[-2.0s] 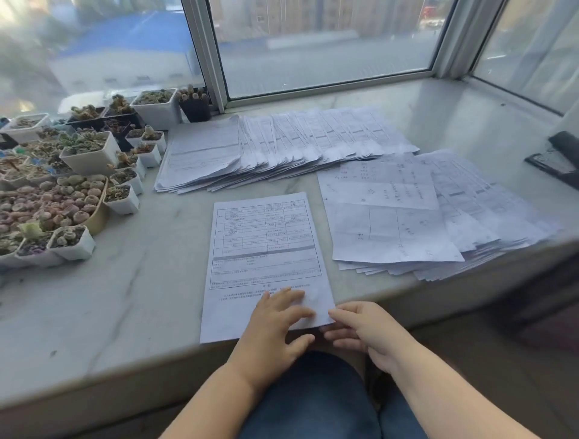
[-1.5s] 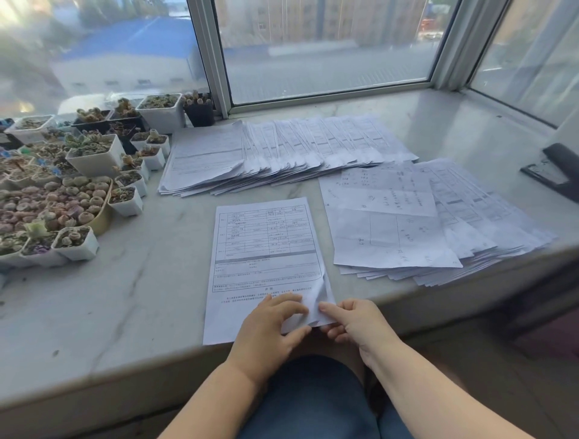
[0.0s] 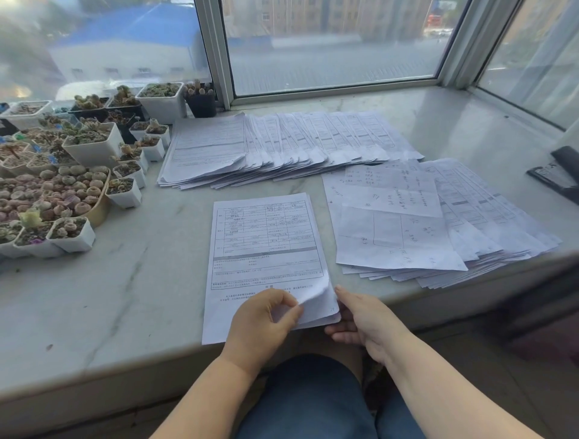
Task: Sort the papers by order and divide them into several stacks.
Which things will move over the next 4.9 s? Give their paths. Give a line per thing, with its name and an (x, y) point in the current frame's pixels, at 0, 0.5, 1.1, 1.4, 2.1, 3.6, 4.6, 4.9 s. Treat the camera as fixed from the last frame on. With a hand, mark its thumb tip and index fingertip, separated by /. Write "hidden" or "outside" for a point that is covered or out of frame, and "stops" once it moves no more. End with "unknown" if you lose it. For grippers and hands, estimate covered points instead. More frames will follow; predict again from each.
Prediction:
thin set of printed forms: (267, 264) (267, 264) (311, 172) (360, 78) (289, 114) (263, 105) (272, 106) (262, 105)
left hand: (300, 306)/(295, 311) (304, 317)/(306, 316) (222, 203)/(227, 198) (250, 166)/(247, 152) (273, 164)/(270, 161) (259, 157)/(258, 159) (275, 166)/(269, 141) (267, 160)/(267, 159)
right hand: (332, 284)/(320, 303) (341, 274)/(332, 281) (353, 203)/(350, 207) (351, 124)/(351, 118) (293, 137)/(289, 136) (276, 139)/(274, 137) (279, 140)/(277, 139) (275, 137)/(270, 136)

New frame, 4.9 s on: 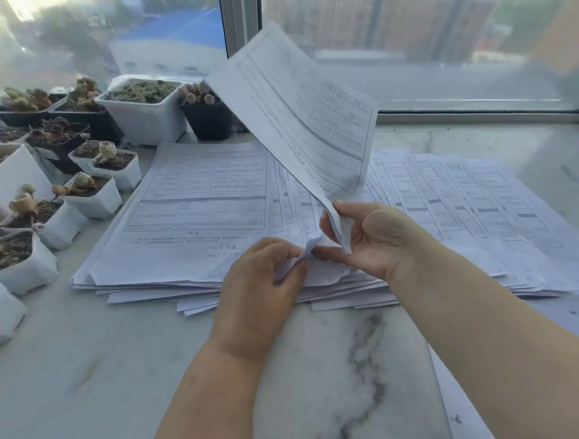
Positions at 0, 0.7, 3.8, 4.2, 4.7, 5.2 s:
thin set of printed forms: (303, 127) (312, 137) (383, 409) stops
printed form sheet: hidden hidden hidden (344, 212) (321, 215) (323, 216)
left hand: (304, 257)/(305, 255) (295, 253)/(298, 267) unknown

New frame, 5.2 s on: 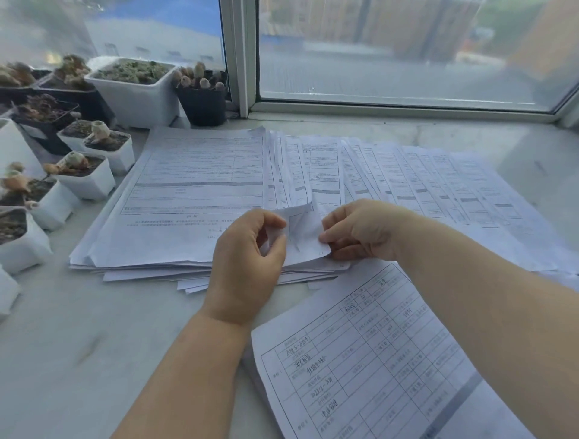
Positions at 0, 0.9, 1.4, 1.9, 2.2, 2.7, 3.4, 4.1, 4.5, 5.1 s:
thin set of printed forms: (380, 371) (380, 371) (380, 371) (380, 371) (380, 371) hidden hidden hidden hidden (309, 214)
left hand: (284, 233)/(285, 223) (288, 246)/(290, 250) (273, 227)/(270, 220) (257, 225)/(242, 191) (248, 228)/(238, 166) unknown
right hand: (320, 245)/(319, 233) (308, 233)/(310, 238) (293, 222)/(318, 235) (337, 190)/(322, 195) (430, 238)/(426, 242) unknown

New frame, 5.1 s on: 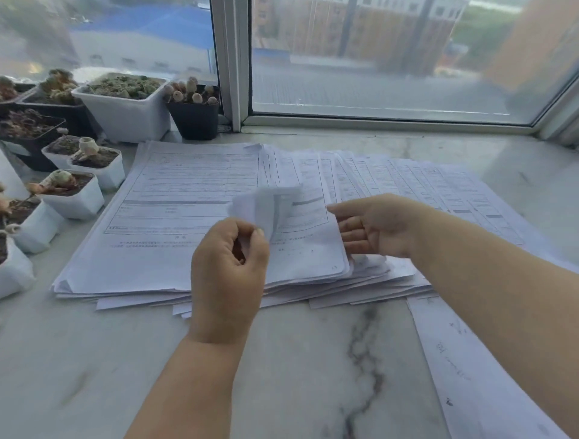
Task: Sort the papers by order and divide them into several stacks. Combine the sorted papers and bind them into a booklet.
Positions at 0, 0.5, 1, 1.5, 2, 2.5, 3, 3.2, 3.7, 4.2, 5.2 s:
thin set of printed forms: (308, 231) (312, 208) (314, 207) (325, 212) hidden hidden hidden hidden hidden hidden hidden
paper stack with handwritten top sheet: (470, 380) (470, 380) (470, 380) (470, 380) (470, 380) (447, 362) (417, 367) (401, 376) (430, 389) (421, 232) (428, 235)
left hand: (257, 230)/(262, 243) (314, 268)/(306, 250) (309, 259)/(302, 257) (325, 291)/(323, 276) outside outside outside outside outside unknown
right hand: (322, 215)/(321, 226) (323, 241)/(334, 240) (327, 223)/(324, 231) (474, 268)/(458, 263) outside outside outside outside outside unknown

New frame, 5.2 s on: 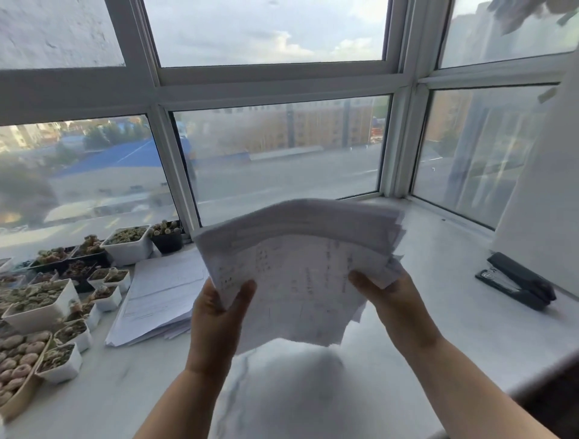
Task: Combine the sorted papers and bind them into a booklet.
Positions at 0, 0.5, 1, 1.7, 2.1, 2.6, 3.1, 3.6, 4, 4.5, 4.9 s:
paper stack with handwritten top sheet: (299, 272) (287, 282) (301, 309) (380, 374) stops
thick stack of printed forms: (312, 260) (312, 260) (312, 260) (312, 260) (319, 260) (322, 263) (296, 261) (286, 268) (302, 260) (327, 227) (295, 261)
left hand: (253, 286)/(249, 277) (254, 290)/(248, 286) (260, 330)/(257, 311) (315, 359)/(301, 369) (299, 290)/(287, 270) (289, 295)/(274, 286) (289, 294)/(273, 283) (286, 294)/(270, 283) (289, 299)/(288, 272) (299, 281)/(291, 266) (271, 278)/(273, 271)
right hand: (348, 275)/(349, 257) (329, 287)/(326, 275) (336, 324)/(335, 308) (406, 327)/(407, 302) (363, 275)/(364, 273) (347, 255)/(361, 264) (309, 262)/(302, 262) (288, 281)/(287, 268) (309, 273)/(307, 262) (347, 238)/(343, 224) (349, 282)/(339, 262)

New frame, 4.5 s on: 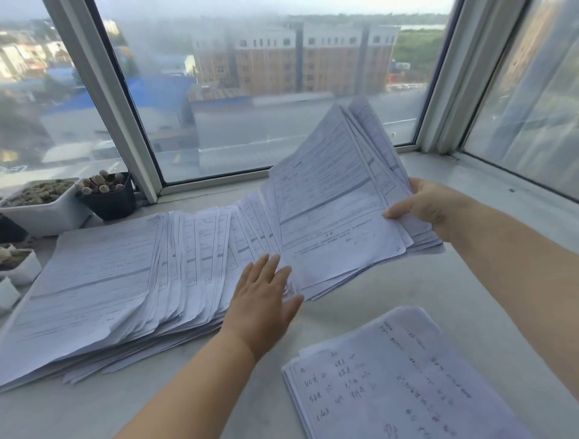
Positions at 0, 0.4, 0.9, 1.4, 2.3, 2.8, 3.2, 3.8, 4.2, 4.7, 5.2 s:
thick stack of printed forms: (348, 195) (287, 290) outside outside outside outside outside hidden hidden hidden hidden
left hand: (300, 288)/(288, 257) (231, 336)/(246, 295) outside outside outside outside outside outside outside unknown
right hand: (384, 218)/(379, 194) (414, 348)/(387, 287) outside outside outside outside outside outside outside outside outside

